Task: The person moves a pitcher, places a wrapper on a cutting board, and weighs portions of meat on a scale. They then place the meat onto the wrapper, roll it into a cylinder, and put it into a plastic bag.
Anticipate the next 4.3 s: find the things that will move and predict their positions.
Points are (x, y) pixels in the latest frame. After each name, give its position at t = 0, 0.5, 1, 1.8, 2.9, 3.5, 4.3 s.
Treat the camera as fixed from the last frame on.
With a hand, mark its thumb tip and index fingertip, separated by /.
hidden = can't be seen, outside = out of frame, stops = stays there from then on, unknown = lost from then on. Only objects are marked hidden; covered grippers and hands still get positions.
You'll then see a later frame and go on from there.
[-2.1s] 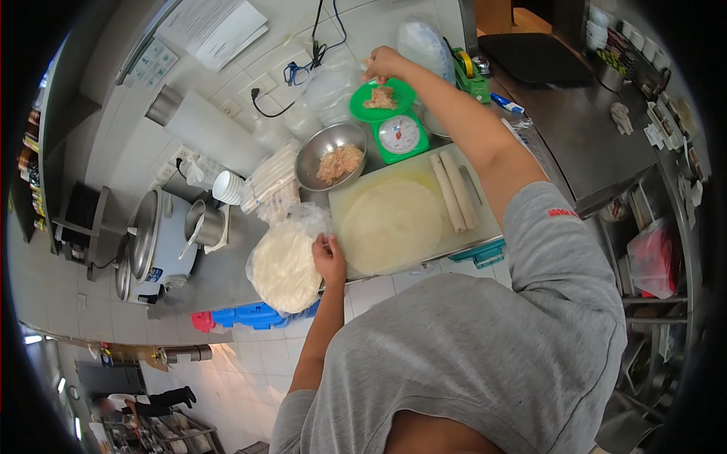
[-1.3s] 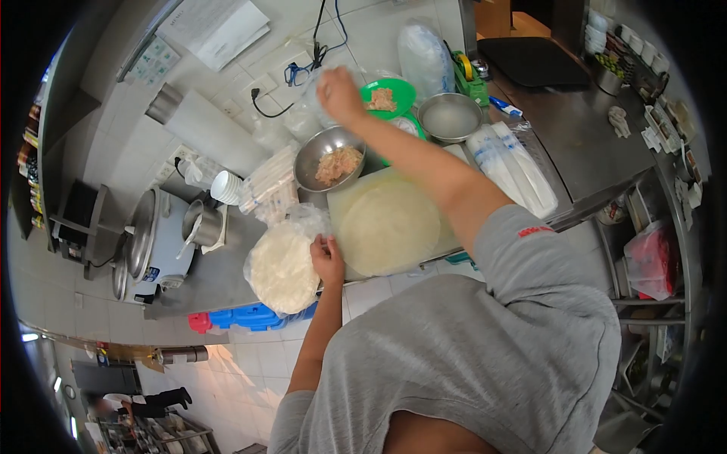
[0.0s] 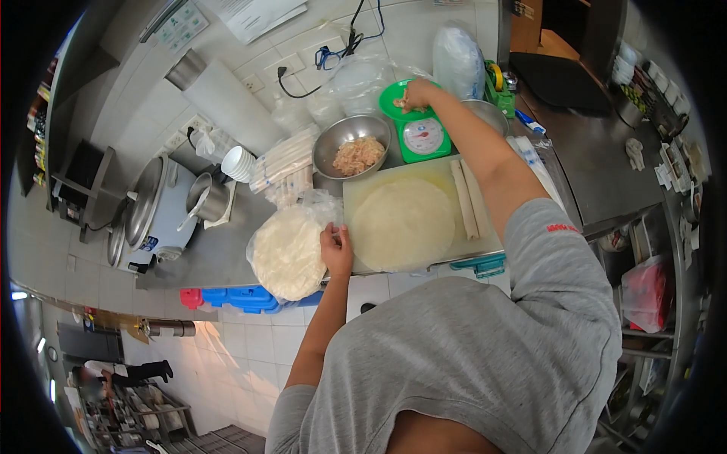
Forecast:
portion of pink minced meat: (407, 103) (382, 142) (382, 224) (395, 227) (385, 226) (380, 227) (368, 232)
left hand: (344, 228)/(333, 223) (343, 228)/(332, 223) (360, 192)/(354, 191) (397, 241)/(392, 215) (381, 232)/(378, 222) (378, 238)/(377, 225) (366, 242)/(364, 228)
right hand: (400, 111)/(412, 98) (383, 156)/(381, 143) (393, 233)/(384, 225) (400, 235)/(390, 214) (396, 225)/(391, 213) (388, 236)/(380, 221) (375, 238)/(377, 230)

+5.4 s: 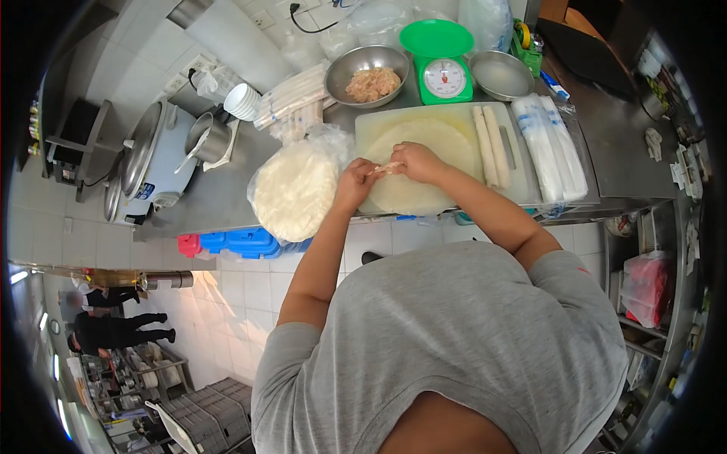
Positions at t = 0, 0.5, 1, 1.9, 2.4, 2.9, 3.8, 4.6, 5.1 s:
portion of pink minced meat: (386, 168) (398, 167) (416, 162) (428, 161) (434, 164) (443, 156) (453, 158) (400, 167) (443, 160)
left hand: (382, 180)/(379, 165) (394, 175)/(393, 161) (406, 172)/(404, 163) (422, 170)/(420, 157) (432, 167)/(430, 159) (442, 166)/(436, 156) (450, 163)/(445, 155) (463, 163)/(458, 155) (442, 160)/(435, 143)
right hand: (397, 181)/(391, 163) (404, 174)/(401, 164) (418, 172)/(415, 161) (429, 168)/(425, 158) (442, 165)/(436, 157) (448, 163)/(444, 155) (460, 165)/(461, 157) (471, 151)/(470, 150) (460, 167)/(460, 157)

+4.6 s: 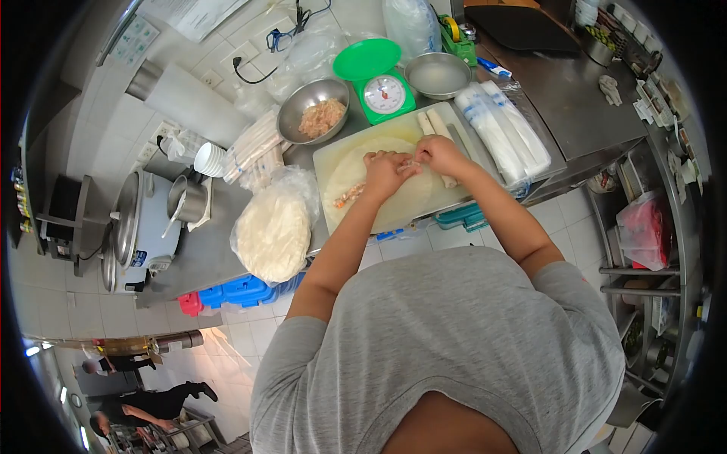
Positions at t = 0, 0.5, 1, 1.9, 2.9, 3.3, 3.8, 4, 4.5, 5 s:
portion of pink minced meat: (357, 191) (396, 173) (369, 185) (362, 188) (393, 173) (381, 178) (350, 193) (364, 187) (380, 178) (380, 178)
thin pale spring roll wrapper: (389, 196) (389, 196) (389, 196) (389, 196) (389, 196) (389, 196) (389, 196) (389, 196) (380, 189) (376, 179)
left hand: (417, 170)/(410, 165) (395, 173)/(386, 159) (344, 207)/(337, 197) (361, 198)/(353, 189) (337, 202)/(335, 203) (333, 208)/(332, 203) (333, 205)/(328, 199) (338, 205)/(333, 197) (373, 223)/(361, 195) (365, 203)/(369, 195)
right hand: (421, 156)/(421, 156) (416, 175)/(414, 166) (408, 174)/(408, 167) (382, 185)/(382, 180) (352, 199)/(356, 194) (338, 206)/(342, 200) (358, 192)/(348, 164) (392, 171)/(387, 148) (401, 222)/(391, 211) (391, 229)/(391, 220)

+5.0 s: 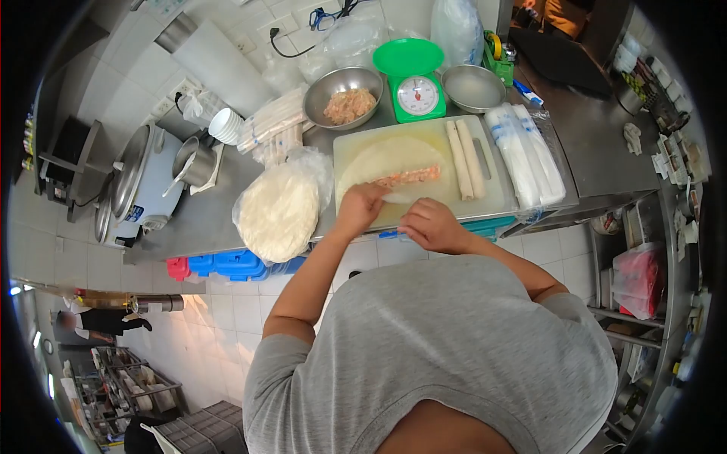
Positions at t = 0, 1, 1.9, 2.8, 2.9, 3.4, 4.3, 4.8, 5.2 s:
thin pale spring roll wrapper: (394, 177) (394, 157) (389, 166) (383, 166) (384, 162) (382, 153) (376, 149) (359, 163) (371, 131)
left hand: (382, 199)/(387, 192) (390, 176)/(385, 166) (392, 191)/(386, 177) (363, 176)/(359, 167) (379, 179)/(378, 166) (383, 157)/(380, 148) (351, 155)/(357, 160) (349, 122)/(353, 135) (390, 121)/(386, 130)
right hand: (405, 230)/(406, 222) (397, 174)/(399, 165) (402, 189)/(399, 175) (403, 180)/(400, 168) (401, 178)/(398, 167) (393, 159)/(390, 150) (374, 153)/(377, 150) (388, 178)/(386, 166) (377, 185)/(372, 140)

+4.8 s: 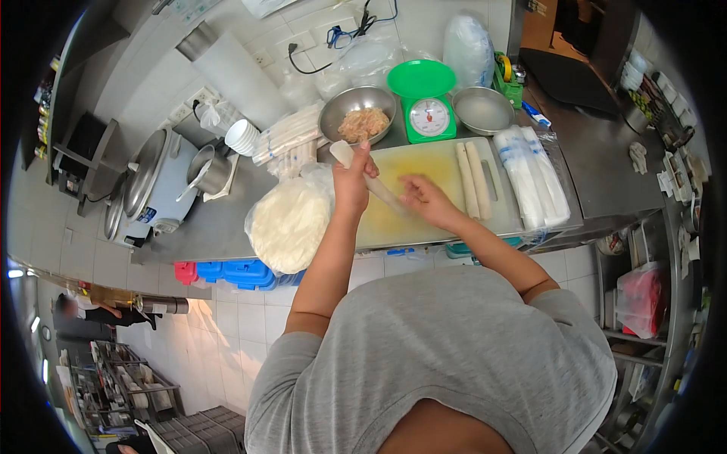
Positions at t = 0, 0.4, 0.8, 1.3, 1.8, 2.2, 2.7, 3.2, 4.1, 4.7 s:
thin pale spring roll wrapper: (371, 183) (384, 153) (394, 169) (394, 182) (402, 185) (409, 192) (411, 188) (411, 186) (405, 194) (400, 200)
left hand: (364, 144)/(366, 156) (402, 144)/(398, 152) (411, 158)/(406, 169) (419, 180)/(410, 188) (432, 187)/(428, 195) (436, 199)/(428, 204) (436, 191)/(425, 198) (438, 189)/(435, 189) (433, 194)/(430, 198) (376, 164)/(390, 172)
right hand: (399, 198)/(396, 186) (387, 205)/(384, 162) (388, 189)/(389, 162) (440, 184)/(400, 175) (427, 191)/(409, 181) (423, 207)/(412, 191) (500, 124)/(457, 138) (465, 137)/(427, 147) (412, 220)/(404, 191) (398, 223)/(393, 212)

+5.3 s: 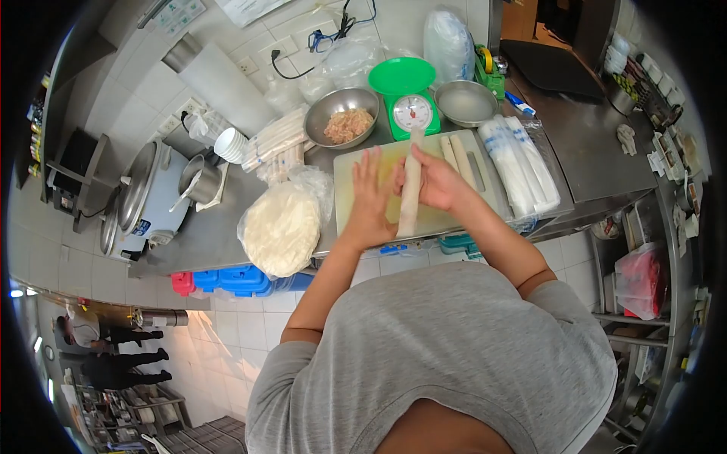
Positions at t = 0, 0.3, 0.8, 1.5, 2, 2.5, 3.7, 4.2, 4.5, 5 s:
thin pale spring roll wrapper: (411, 184) (360, 178) (367, 169) (377, 203) (379, 244) (418, 163) (450, 168) (369, 164) (379, 167) (384, 169)
left hand: (403, 198)/(396, 163) (384, 165)/(380, 177) (389, 158)/(384, 174) (402, 187)/(398, 194) (407, 197)/(407, 195) (337, 155)/(341, 132) (381, 161)/(390, 159) (393, 154)/(391, 159) (403, 160)/(395, 166) (406, 161)/(398, 170)
right hand: (416, 144)/(396, 160) (394, 186)/(392, 194) (373, 212)/(368, 172) (419, 174)/(378, 179) (374, 230)/(376, 198) (416, 183)/(417, 162) (443, 167)/(446, 156) (405, 188)/(401, 164) (391, 193)/(386, 163) (393, 191)/(390, 163)

